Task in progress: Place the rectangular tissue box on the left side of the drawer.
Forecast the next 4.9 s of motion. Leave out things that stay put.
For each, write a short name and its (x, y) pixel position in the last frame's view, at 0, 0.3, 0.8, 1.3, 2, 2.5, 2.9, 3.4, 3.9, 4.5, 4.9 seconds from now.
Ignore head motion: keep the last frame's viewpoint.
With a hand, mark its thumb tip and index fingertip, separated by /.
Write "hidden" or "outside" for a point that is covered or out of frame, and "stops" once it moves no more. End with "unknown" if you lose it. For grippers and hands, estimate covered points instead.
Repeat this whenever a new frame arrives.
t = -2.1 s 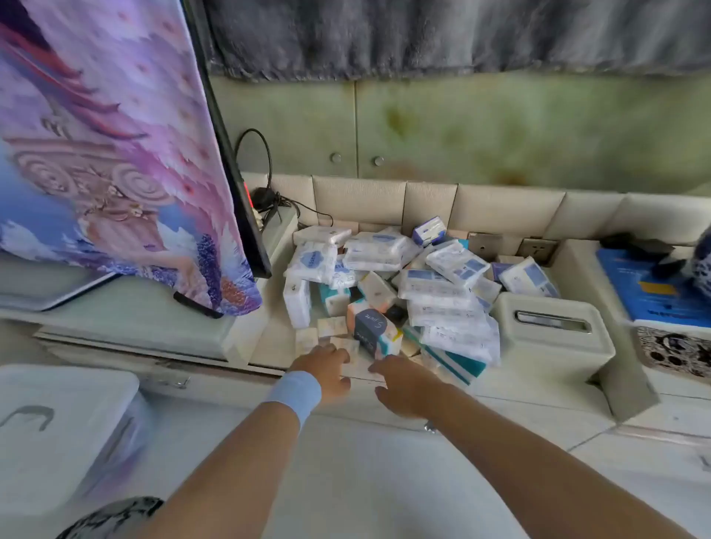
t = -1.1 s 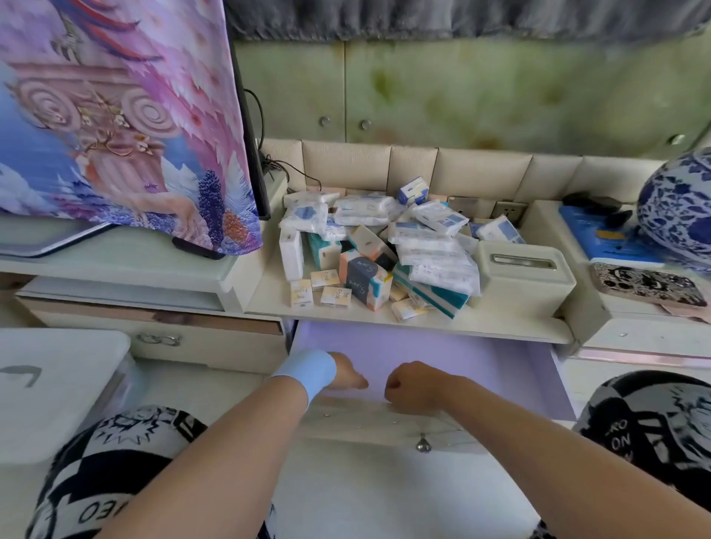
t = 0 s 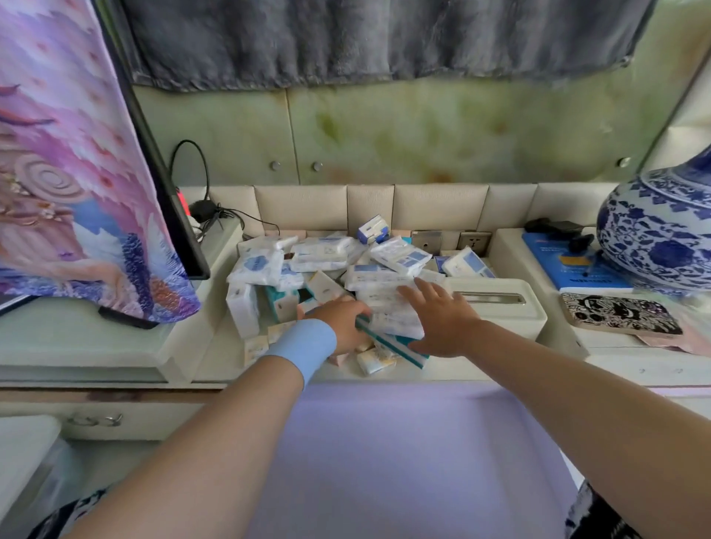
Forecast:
teal rectangular tissue box: (394, 345) (394, 345) (386, 324) (356, 293) (318, 286) (327, 271) (316, 293) (322, 444) (339, 446) (305, 427) (294, 425)
teal rectangular tissue box: (283, 302) (283, 302) (283, 302) hidden hidden (283, 296) (263, 315) (236, 453) (289, 432) (275, 430) (265, 424)
bunch of white and blue wipe packs: (394, 317) (383, 294) (417, 319) stops
left hand: (368, 335)/(372, 315) (352, 317)/(348, 307) (377, 313)/(365, 295) (317, 279)/(322, 289) (296, 300)/(277, 286) (276, 286)/(285, 275) (250, 289)/(251, 285) (231, 433)/(241, 412) (272, 468)/(275, 433) (276, 457)/(283, 412) (262, 461)/(273, 415)
right hand: (408, 345)/(401, 286) (402, 303)/(396, 275) (395, 343)/(399, 310) (364, 302)/(375, 271) (326, 304)/(326, 263) (331, 290)/(338, 251) (321, 297)/(341, 264) (317, 426)/(329, 418) (334, 431)/(352, 427) (320, 448)/(328, 413) (314, 443)/(314, 409)

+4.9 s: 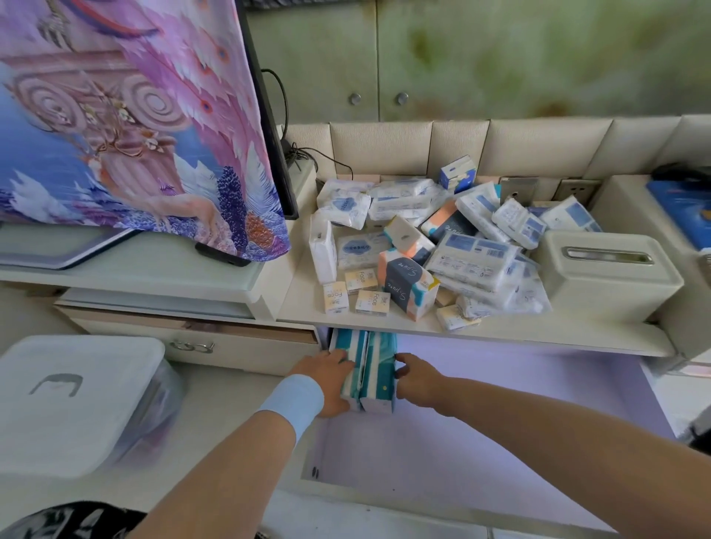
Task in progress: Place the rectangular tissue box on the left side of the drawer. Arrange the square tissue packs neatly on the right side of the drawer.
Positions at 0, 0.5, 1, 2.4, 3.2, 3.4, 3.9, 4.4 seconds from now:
teal rectangular tissue box: (379, 370) (388, 358) stops
navy and peach square tissue pack: (407, 283) (405, 284) (410, 260) (366, 278) (457, 381) (447, 388) (443, 371) (434, 360)
navy and peach square tissue pack: (409, 239) (409, 239) hidden (409, 230) (528, 409) (513, 425) (447, 409) (432, 396)
left hand: (346, 400)/(353, 359) (393, 285)/(399, 279) (398, 269)/(411, 229) (356, 278)/(356, 247) (441, 385)/(452, 364) (417, 383)/(435, 368) (431, 385)/(432, 365) (407, 407)/(429, 366)
right hand: (395, 389)/(392, 357) (416, 280)/(425, 259) (426, 253)/(422, 226) (413, 233)/(419, 214) (516, 408)/(522, 392) (509, 424)/(504, 409) (463, 418)/(465, 381) (441, 411)/(450, 350)

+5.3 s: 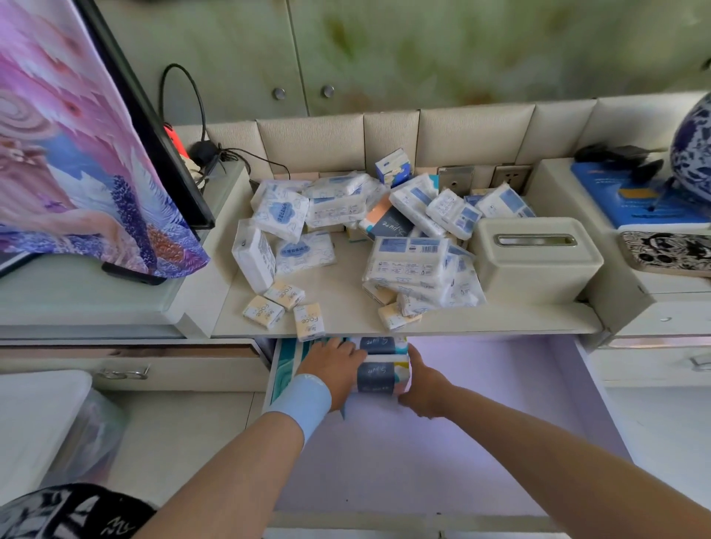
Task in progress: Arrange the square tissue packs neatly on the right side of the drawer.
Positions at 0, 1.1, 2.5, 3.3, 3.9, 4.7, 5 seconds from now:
navy and peach square tissue pack: (386, 220) (385, 218) (345, 260) (309, 356) (379, 363) (453, 385) (441, 384)
bunch of white and blue wipe packs: (447, 286) (447, 286) (420, 288) (363, 442) (353, 474) stops
small yellow pocket tissue pack: hidden hidden hidden hidden (371, 432) (410, 428) (448, 458)
left hand: (344, 384)/(360, 347) (380, 219)/(368, 231) (325, 241)/(321, 213) (285, 353)/(299, 309) (348, 378)/(352, 330) (403, 444)/(411, 423) (378, 402)/(399, 412)
right hand: (395, 398)/(406, 345) (402, 229)/(395, 198) (442, 310)/(424, 273) (373, 455)/(373, 428) (395, 376)/(399, 326) (471, 397)/(467, 370) (452, 389)/(446, 359)

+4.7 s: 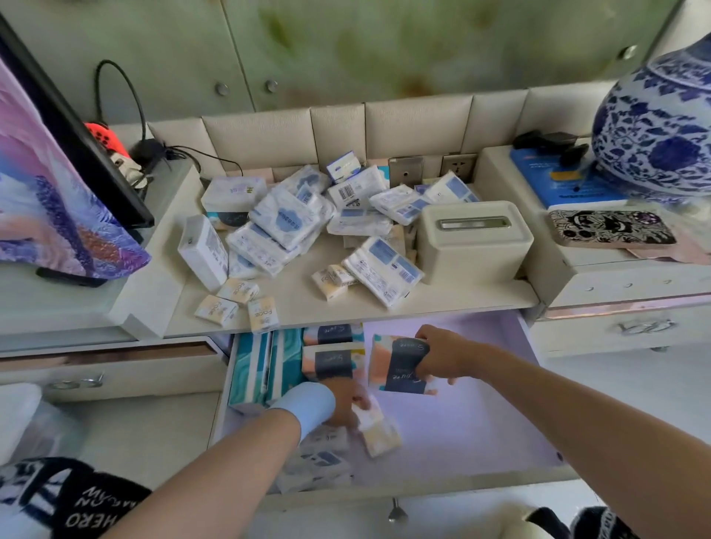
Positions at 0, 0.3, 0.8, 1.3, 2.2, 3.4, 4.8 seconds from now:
navy and peach square tissue pack: (402, 365) (390, 364) (349, 381) (339, 388) stops
navy and peach square tissue pack: hidden hidden hidden hidden hidden (280, 191) (349, 327)
bunch of white and blue wipe packs: (315, 461) (315, 461) (296, 467) stops
white soft tissue pack with gold logo: (234, 194) (234, 194) (234, 194) (234, 194) (234, 194) (257, 197) (298, 382)
small yellow pocket tissue pack: (367, 410) (403, 434) stops
left hand: (359, 424)/(368, 405) (332, 387)/(354, 395) (311, 448)/(319, 440) (310, 401)/(330, 370) (267, 226)/(269, 213) (254, 208)/(231, 173) (301, 434)/(292, 353)
right hand: (420, 375)/(417, 350) (401, 368)/(396, 341) (361, 394)/(359, 352) (348, 407)/(362, 362) (322, 231)/(311, 219) (276, 216)/(260, 169) (332, 336)/(331, 296)

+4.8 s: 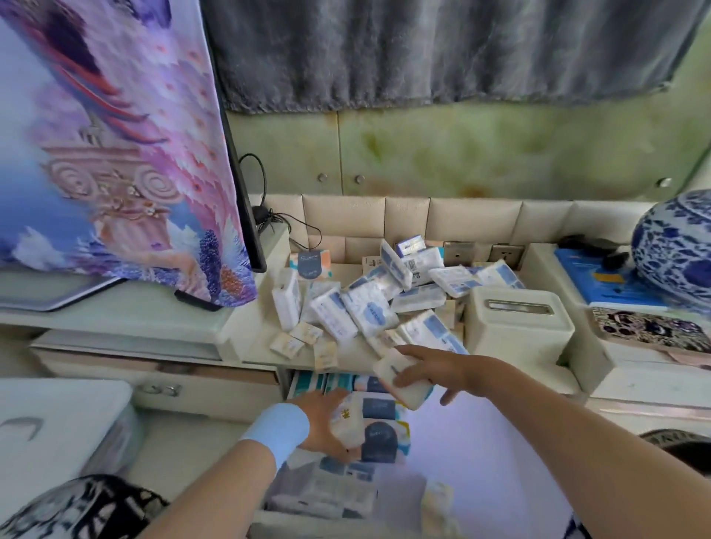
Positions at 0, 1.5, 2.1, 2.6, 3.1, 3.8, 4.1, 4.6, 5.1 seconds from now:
navy and peach square tissue pack: (403, 378) (440, 412) (434, 394) stops
navy and peach square tissue pack: (310, 263) (310, 263) (310, 263) (310, 263) (310, 263) (332, 270) (333, 273) (329, 238) (327, 248)
white soft tissue pack with gold logo: (348, 422) (355, 475) stops
small dark blue and white tissue pack: (411, 246) (411, 246) (411, 246) (411, 246) (411, 246) (374, 247) (375, 257) (342, 279) (342, 279)
left hand: (354, 463)/(349, 393) (388, 426)/(394, 386) (389, 419)/(393, 390) (365, 312)/(365, 298) (341, 262)/(334, 253) (338, 278)/(335, 259) (336, 283)/(331, 261) (339, 248)/(320, 231) (335, 261)/(318, 236)
right hand: (393, 380)/(392, 348) (457, 423)/(466, 399) (449, 417)/(452, 418) (409, 321)/(396, 316) (375, 264)/(374, 249) (379, 258)/(374, 231) (380, 260)/(375, 250) (371, 248)/(363, 246) (362, 270)/(373, 255)

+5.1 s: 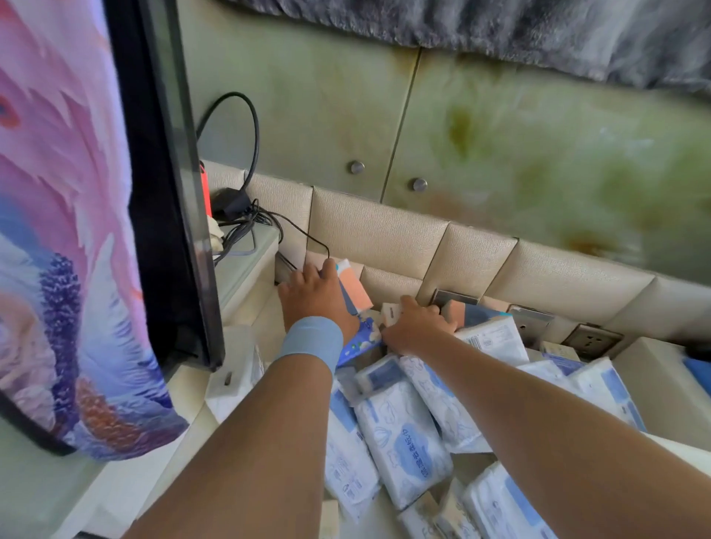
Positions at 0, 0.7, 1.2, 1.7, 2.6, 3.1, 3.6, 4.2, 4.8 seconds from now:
navy and peach square tissue pack: (342, 289) (448, 313) outside outside outside outside outside outside outside
navy and peach square tissue pack: (428, 317) (586, 424) outside outside outside outside outside stops
left hand: (352, 314)/(329, 265) (467, 360)/(454, 278) outside/(616, 527) outside outside outside outside outside (514, 435)/(533, 391)
right hand: (389, 331)/(405, 306) (607, 472)/(616, 353) outside outside outside outside outside outside (561, 450)/(556, 366)

